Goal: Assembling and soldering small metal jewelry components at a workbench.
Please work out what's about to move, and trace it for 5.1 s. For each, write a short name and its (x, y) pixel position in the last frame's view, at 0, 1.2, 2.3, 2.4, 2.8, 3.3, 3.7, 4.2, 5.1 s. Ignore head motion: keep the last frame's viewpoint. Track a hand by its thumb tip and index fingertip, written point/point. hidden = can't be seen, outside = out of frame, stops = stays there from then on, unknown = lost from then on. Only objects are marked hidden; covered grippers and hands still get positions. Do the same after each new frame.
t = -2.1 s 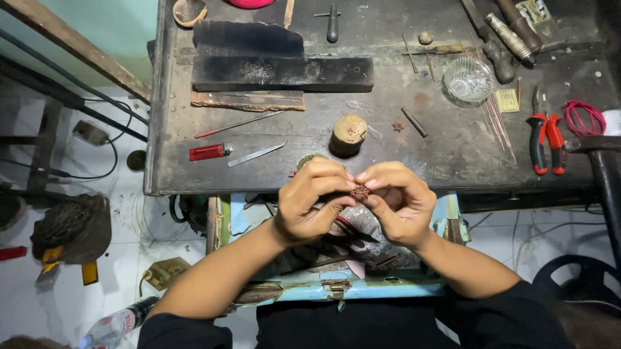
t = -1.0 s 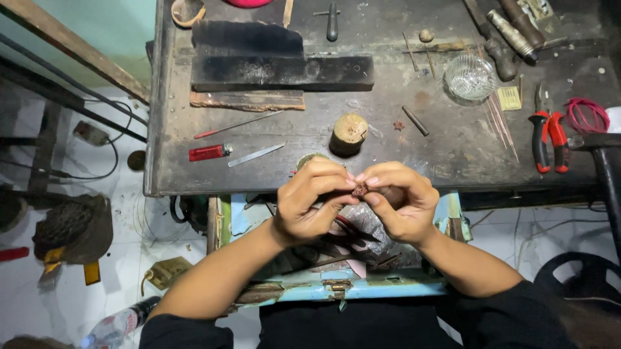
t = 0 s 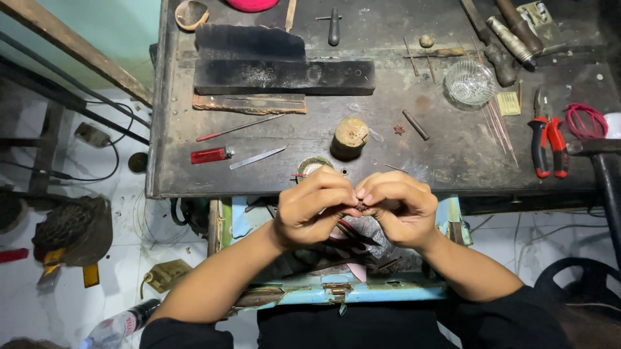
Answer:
copper filigree jewelry piece: (361, 206) (361, 207) (360, 202) (360, 201) (362, 197) (361, 190) stops
left hand: (361, 206)/(356, 206) (359, 201)/(357, 209) (356, 204)/(352, 196) (356, 204)/(351, 194) (357, 198)/(353, 194) (353, 196)/(351, 191) stops
right hand: (360, 208)/(366, 205) (357, 209)/(365, 206) (364, 207)/(371, 196) (365, 206)/(372, 195) (368, 205)/(384, 191) (368, 199)/(382, 184) (362, 203)/(369, 185) (360, 202)/(366, 196) (361, 201)/(368, 199)

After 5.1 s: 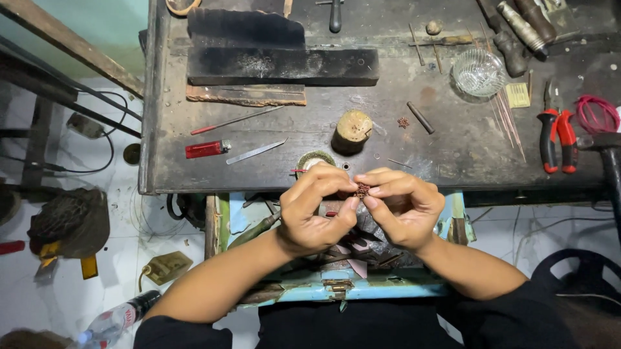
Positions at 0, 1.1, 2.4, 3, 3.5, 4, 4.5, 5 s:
right hand: (364, 199)/(372, 196) (365, 201)/(373, 200) (361, 199)/(374, 189) (361, 204)/(373, 200) (362, 201)/(374, 205) (363, 204)/(383, 186) (362, 204)/(383, 186) (363, 207)/(378, 188)

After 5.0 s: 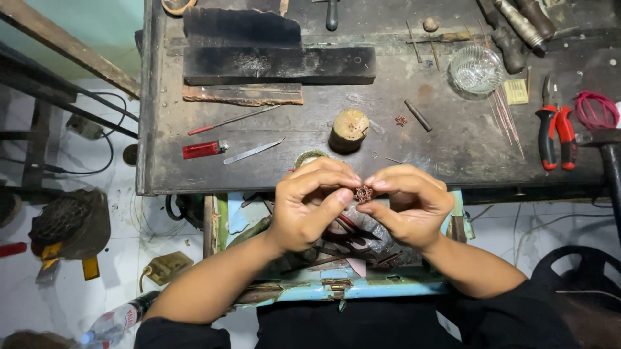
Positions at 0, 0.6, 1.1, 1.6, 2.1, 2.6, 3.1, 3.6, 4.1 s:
copper filigree jewelry piece: (363, 195) (367, 198) (365, 196) (362, 194) (364, 193) (365, 196) (365, 197) (364, 189) (387, 145)
left hand: (353, 190)/(357, 186) (357, 194)/(361, 189) (355, 197)/(357, 187) (351, 191)/(353, 189) (353, 195)/(356, 189) (355, 196)/(357, 196) (355, 195)/(357, 197) (355, 186)/(357, 185) (357, 238)/(357, 234)
right hand: (360, 206)/(375, 187) (360, 209)/(381, 194) (361, 205)/(376, 194) (364, 204)/(375, 193) (371, 197)/(374, 190) (370, 198)/(376, 195) (370, 201)/(377, 198) (369, 191)/(375, 187) (387, 152)/(391, 137)

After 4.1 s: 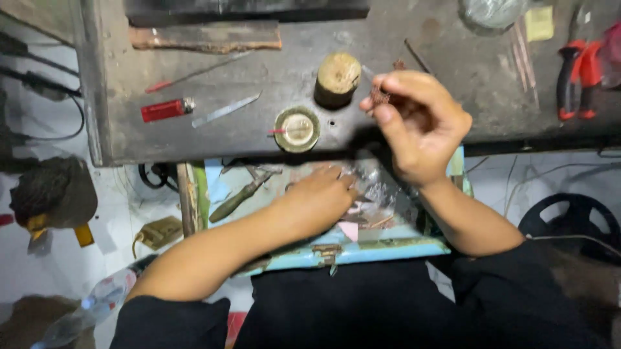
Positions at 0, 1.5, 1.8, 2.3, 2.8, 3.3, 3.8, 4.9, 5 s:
copper filigree jewelry piece: (380, 96) (381, 119) (381, 118) (379, 117) (380, 117) (394, 139) (389, 150) (388, 133) (389, 135)
left hand: (347, 202)/(348, 196) (341, 176)/(371, 158) (338, 171)/(372, 159) (340, 177)/(372, 161) (340, 176)/(370, 160) (348, 181)/(374, 161) (350, 184)/(369, 169) (341, 180)/(374, 169) (342, 178)/(372, 169)
right hand: (380, 105)/(385, 86) (391, 129)/(392, 110) (393, 127)/(390, 108) (378, 131)/(393, 110) (378, 127)/(393, 114) (390, 151)/(410, 140) (386, 156)/(404, 152) (394, 147)/(395, 124) (396, 150)/(397, 127)

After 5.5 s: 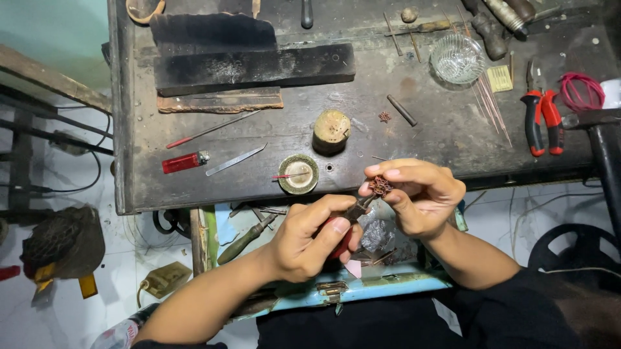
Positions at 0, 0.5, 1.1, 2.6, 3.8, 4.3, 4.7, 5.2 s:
small red-handled needle-nose pliers: (349, 219) (347, 218) (347, 218) (334, 214) (351, 222) stops

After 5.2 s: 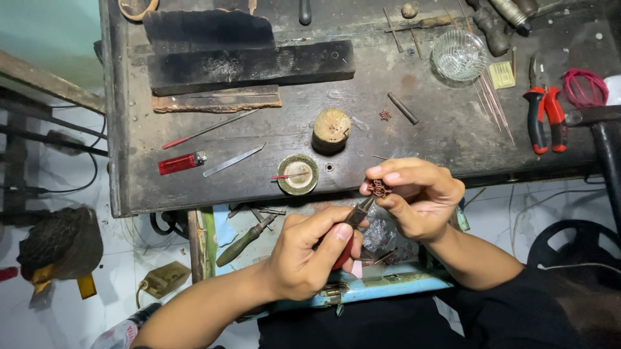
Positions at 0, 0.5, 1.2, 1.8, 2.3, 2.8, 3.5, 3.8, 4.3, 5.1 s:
copper filigree jewelry piece: (379, 189) (380, 180) (377, 178) (378, 179) (375, 178) (376, 179) (376, 176) (376, 178) stops
right hand: (382, 199)/(387, 180) (388, 188)/(391, 169) (383, 187)/(387, 167) (388, 183)/(403, 169) (387, 182)/(393, 178) (387, 182)/(394, 178) (380, 186)/(390, 185) (382, 187)/(390, 186) (382, 187)/(390, 187) (395, 177)/(394, 175)

